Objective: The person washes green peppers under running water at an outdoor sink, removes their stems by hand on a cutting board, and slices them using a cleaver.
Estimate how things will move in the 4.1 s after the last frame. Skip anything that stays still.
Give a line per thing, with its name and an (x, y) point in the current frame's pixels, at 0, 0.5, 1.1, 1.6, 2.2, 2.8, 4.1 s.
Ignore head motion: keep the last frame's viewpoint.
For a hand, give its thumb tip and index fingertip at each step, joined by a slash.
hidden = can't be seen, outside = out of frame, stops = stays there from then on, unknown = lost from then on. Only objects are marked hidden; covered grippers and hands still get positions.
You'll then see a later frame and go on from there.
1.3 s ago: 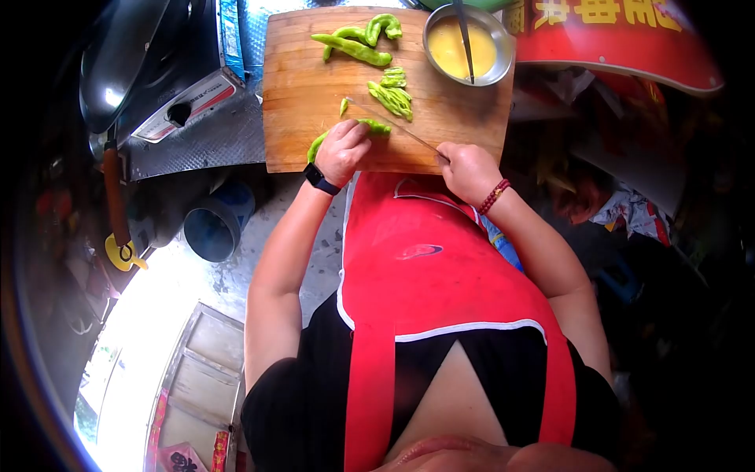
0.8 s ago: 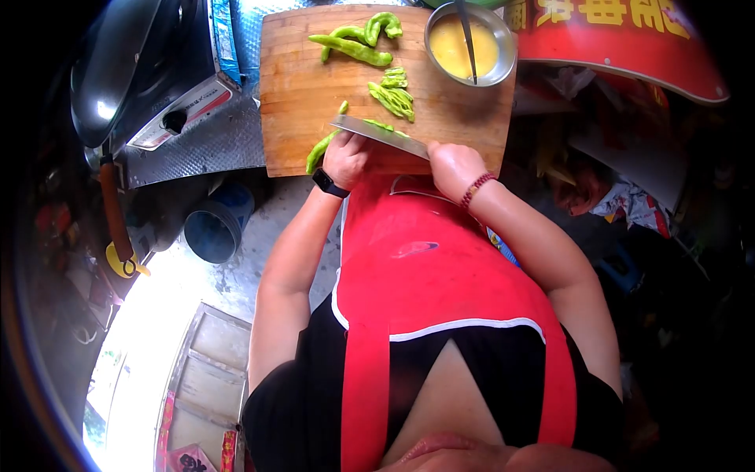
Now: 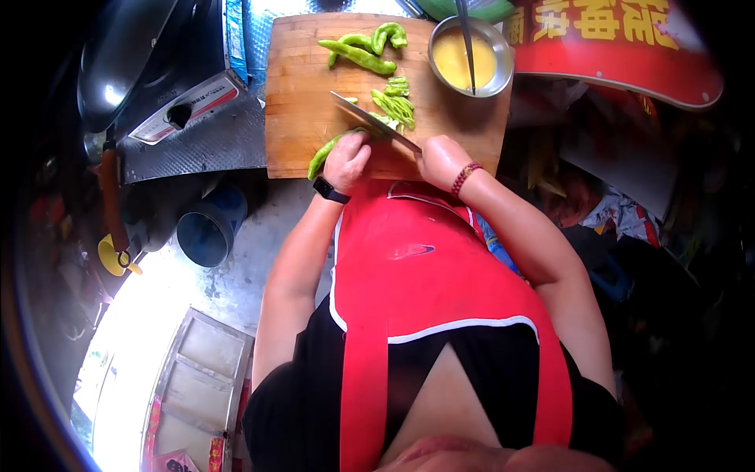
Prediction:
steel cleaver: (376, 123) (361, 132) (374, 153) (341, 140) (338, 128) (381, 138) (365, 132)
long green pepper: (337, 140) (331, 149) (348, 140) (342, 140) (340, 140) (356, 130) (347, 132)
left hand: (366, 155)/(370, 142) (367, 162)/(371, 152) (348, 166)/(362, 152) (348, 166)/(354, 152) (348, 171)/(353, 161) (343, 159)/(346, 148) (349, 159)/(350, 150)
right hand: (420, 154)/(426, 159) (408, 159)/(407, 153) (433, 181)/(434, 179) (396, 154)/(397, 154) (391, 149)/(393, 150) (430, 160)/(432, 163) (417, 159)/(414, 159)

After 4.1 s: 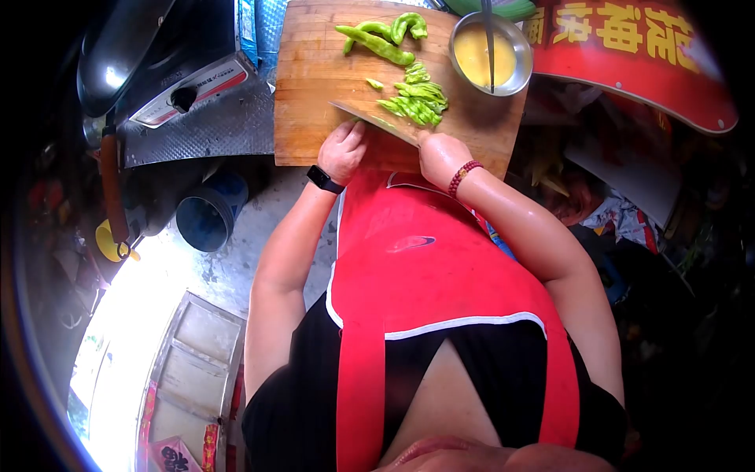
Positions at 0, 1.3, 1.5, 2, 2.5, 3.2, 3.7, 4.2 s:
steel cleaver: (379, 123) (359, 110) (384, 103) (387, 133) (384, 141) (356, 130) (364, 111) (371, 145)
long green pepper: (360, 122) (360, 122) (352, 130) (368, 130) (366, 129) (354, 133) (359, 143) (360, 143)
left hand: (361, 150)/(363, 141) (362, 155)/(364, 148) (341, 150)/(342, 143) (355, 148)/(359, 137) (358, 154)/(363, 142) (356, 158)/(357, 152) (351, 170)/(352, 162) (351, 161)/(354, 155)
right hand: (431, 154)/(428, 153) (409, 146)/(409, 146) (423, 137)/(426, 141) (439, 165)/(445, 169) (442, 170)/(440, 167) (414, 154)/(412, 154) (411, 138)/(415, 141) (427, 169)/(428, 170)

